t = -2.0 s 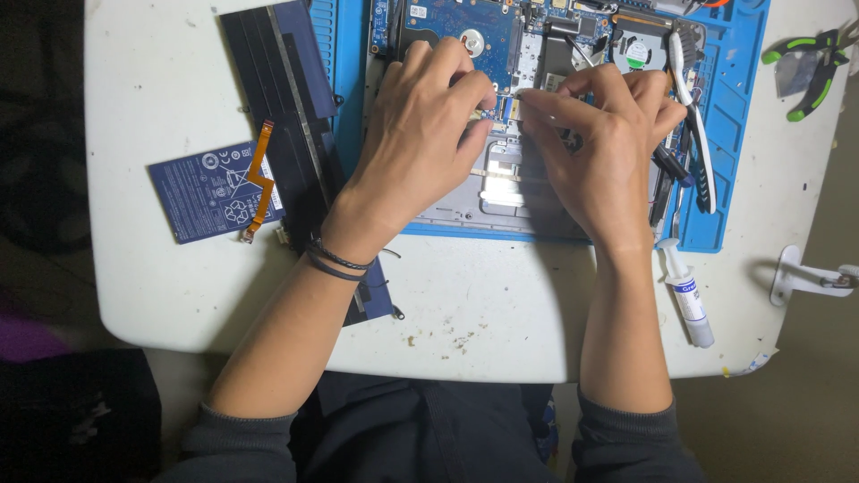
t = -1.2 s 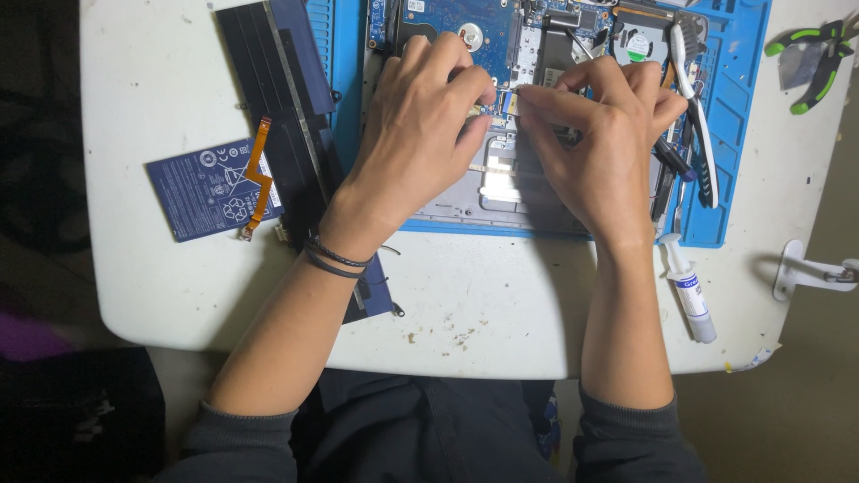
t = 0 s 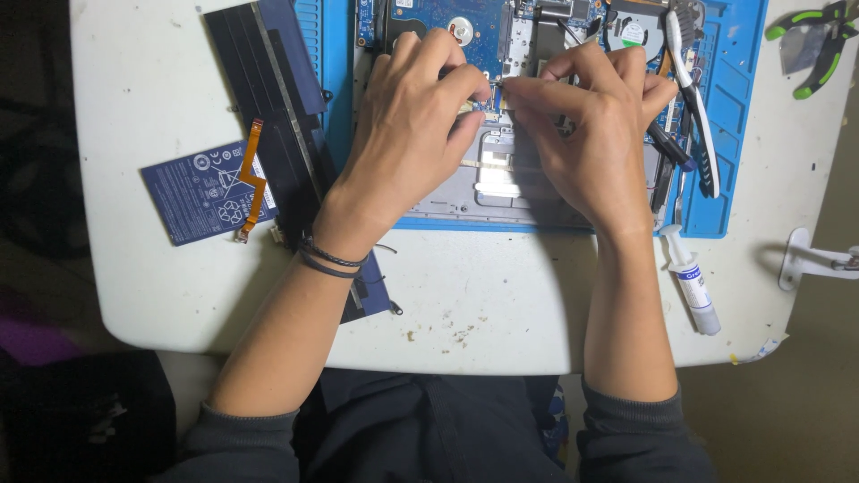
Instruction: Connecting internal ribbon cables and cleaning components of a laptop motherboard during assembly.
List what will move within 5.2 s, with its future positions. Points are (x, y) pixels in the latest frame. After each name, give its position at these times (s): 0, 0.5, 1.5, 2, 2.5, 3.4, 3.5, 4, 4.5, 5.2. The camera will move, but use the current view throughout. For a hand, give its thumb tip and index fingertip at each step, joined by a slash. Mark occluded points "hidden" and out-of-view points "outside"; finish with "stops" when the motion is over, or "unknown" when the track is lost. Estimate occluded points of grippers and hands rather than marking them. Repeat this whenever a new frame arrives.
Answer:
white flat ribbon cable with blue ends: (505, 97) (505, 97) (540, 102) (540, 99) (575, 100) (586, 104) (583, 100) (573, 98) (565, 98) (578, 110)
left hand: (482, 108)/(478, 98) (481, 109)/(477, 101) (485, 112)/(496, 105) (470, 105)/(481, 107) (553, 113)/(574, 79) (578, 93)/(589, 87) (571, 101)/(588, 82) (564, 94)/(581, 85) (563, 93)/(581, 85) (579, 115)/(584, 104)
right hand: (506, 93)/(500, 94) (506, 90)/(500, 91) (514, 97)/(515, 75) (523, 94)/(516, 77) (638, 108)/(627, 101) (614, 108)/(607, 103) (601, 107)/(604, 107) (606, 112)/(610, 105) (607, 115)/(608, 98) (640, 117)/(622, 103)

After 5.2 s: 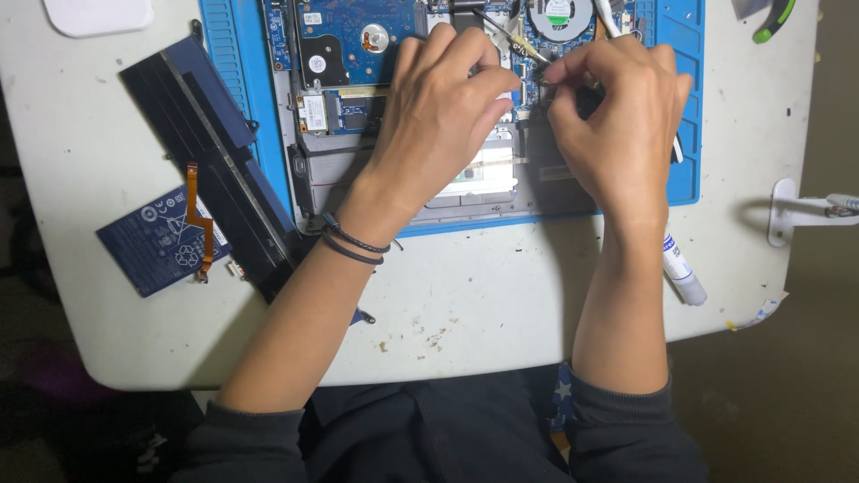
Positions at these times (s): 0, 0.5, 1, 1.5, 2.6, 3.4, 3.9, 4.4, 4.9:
right hand: (571, 94)/(549, 83) (543, 92)/(534, 87) (539, 93)/(535, 89) (540, 93)/(533, 93) (538, 97)/(532, 94) (531, 99)/(527, 92) (539, 100)/(520, 93) (542, 101)/(520, 94) (540, 108)/(512, 97)

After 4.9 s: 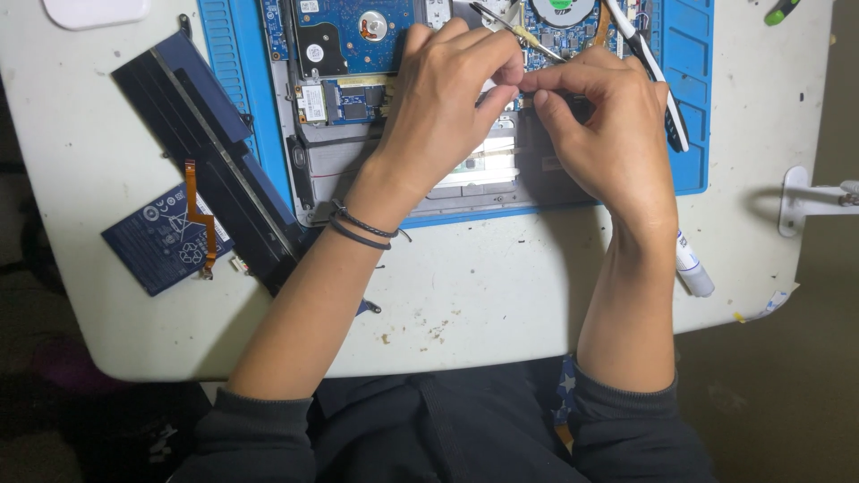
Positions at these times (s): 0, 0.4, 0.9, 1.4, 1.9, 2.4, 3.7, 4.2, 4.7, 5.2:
orange flex ribbon cable: (200, 219) (200, 219) (200, 219) (200, 219) (200, 219) (200, 219) (200, 219) (200, 219) (197, 216) (179, 169)
dark-handled screwdriver with taped shaft: (561, 60) (561, 60) (545, 59) (514, 63) (402, 100) (461, 77) hidden (515, 114) stops
white flat ribbon cable with blue ends: (493, 89) (496, 86) (461, 85) stops
left hand: (513, 89)/(507, 84) (505, 82)/(509, 83) (455, 42)/(466, 34) (410, 91)/(391, 92) (369, 89)/(366, 79) (341, 72)/(342, 46) (395, 117)/(411, 75) (206, 202)/(216, 140) (198, 132)/(213, 86) (292, 73)/(295, 37)
right hand: (543, 95)/(515, 84) (616, 59)/(587, 55) (575, 61)/(561, 65) (543, 51)/(536, 57) (457, 85)/(447, 81) (496, 74)/(482, 76) (386, 79)/(364, 87) (169, 188)/(160, 181) (164, 181)/(152, 171) (184, 160)/(180, 160)

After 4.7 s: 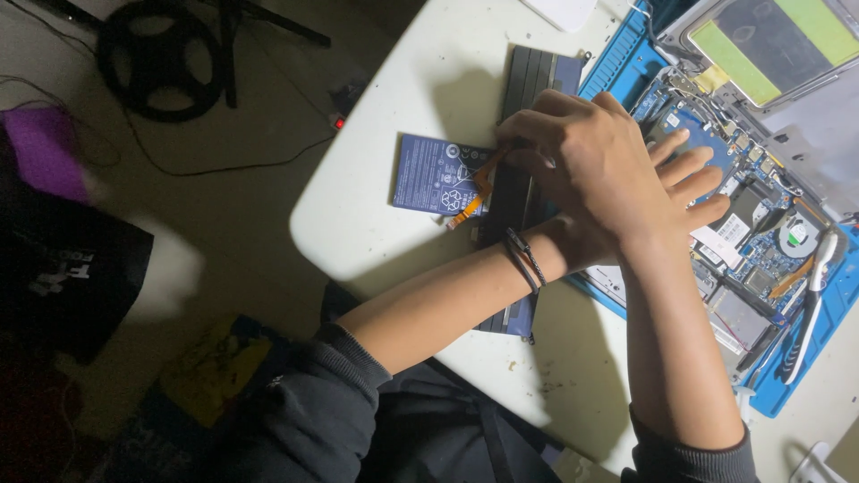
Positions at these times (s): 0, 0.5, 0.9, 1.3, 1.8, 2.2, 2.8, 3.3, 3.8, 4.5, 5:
orange flex ribbon cable: (481, 185) (531, 157) (749, 199) (719, 211) (713, 239) (712, 245) (718, 248) (702, 221) (695, 233) (676, 170) (685, 194)
white and black toothbrush: (813, 301) (813, 301) (813, 301) (851, 299) (840, 287) (817, 276) (818, 281) (725, 248) (793, 267) (799, 273) (788, 283)
left hand: (552, 140)/(592, 124) (627, 152)/(662, 140) (758, 205)/(776, 200) (776, 206)/(776, 189) (777, 222)/(765, 219) (776, 226)/(770, 227) (783, 232)/(765, 236) (775, 207)/(784, 195) (770, 264)/(759, 256) (734, 186)/(729, 176) (736, 208)/(743, 201)
right hand: (508, 153)/(509, 141) (569, 165)/(568, 163) (739, 239)/(740, 244) (822, 276)/(845, 268) outside/(843, 279) (842, 283)/(822, 273) (841, 291)/(824, 279) (680, 272)/(698, 257) (738, 271)/(738, 261) (803, 275)/(791, 272) (784, 279)/(777, 266)

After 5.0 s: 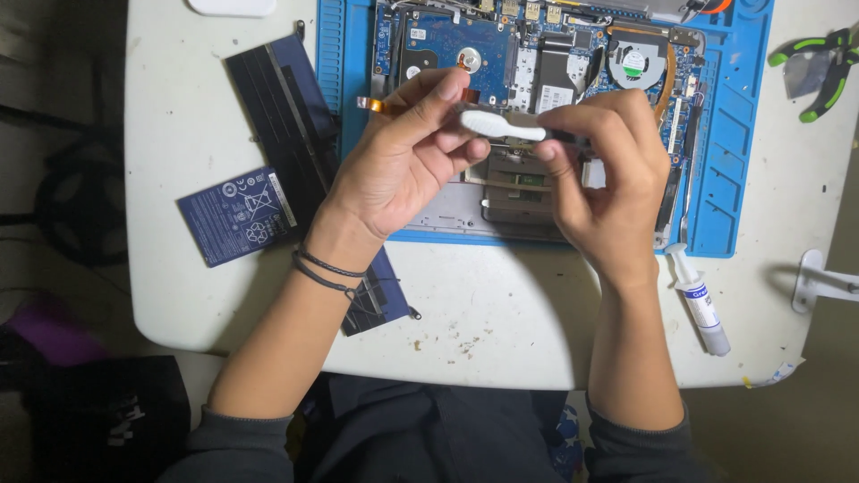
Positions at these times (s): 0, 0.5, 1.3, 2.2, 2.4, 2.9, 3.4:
orange flex ribbon cable: (419, 102) (427, 117) (453, 128) (510, 122) (547, 121) (542, 122) (500, 70)
white and black toothbrush: (553, 136) (601, 129) (536, 187) stops
left hand: (452, 92)/(456, 80) (464, 111)/(478, 107) (495, 126)/(477, 120) (510, 123)/(483, 110) (495, 119)/(483, 73) (507, 125)/(506, 124) (449, 77)/(455, 82)
right hand: (544, 134)/(546, 122) (591, 127)/(593, 116) (527, 183)/(542, 156) (508, 112)/(523, 116) (535, 110)/(540, 114) (530, 115)/(536, 117) (560, 96)/(577, 65)

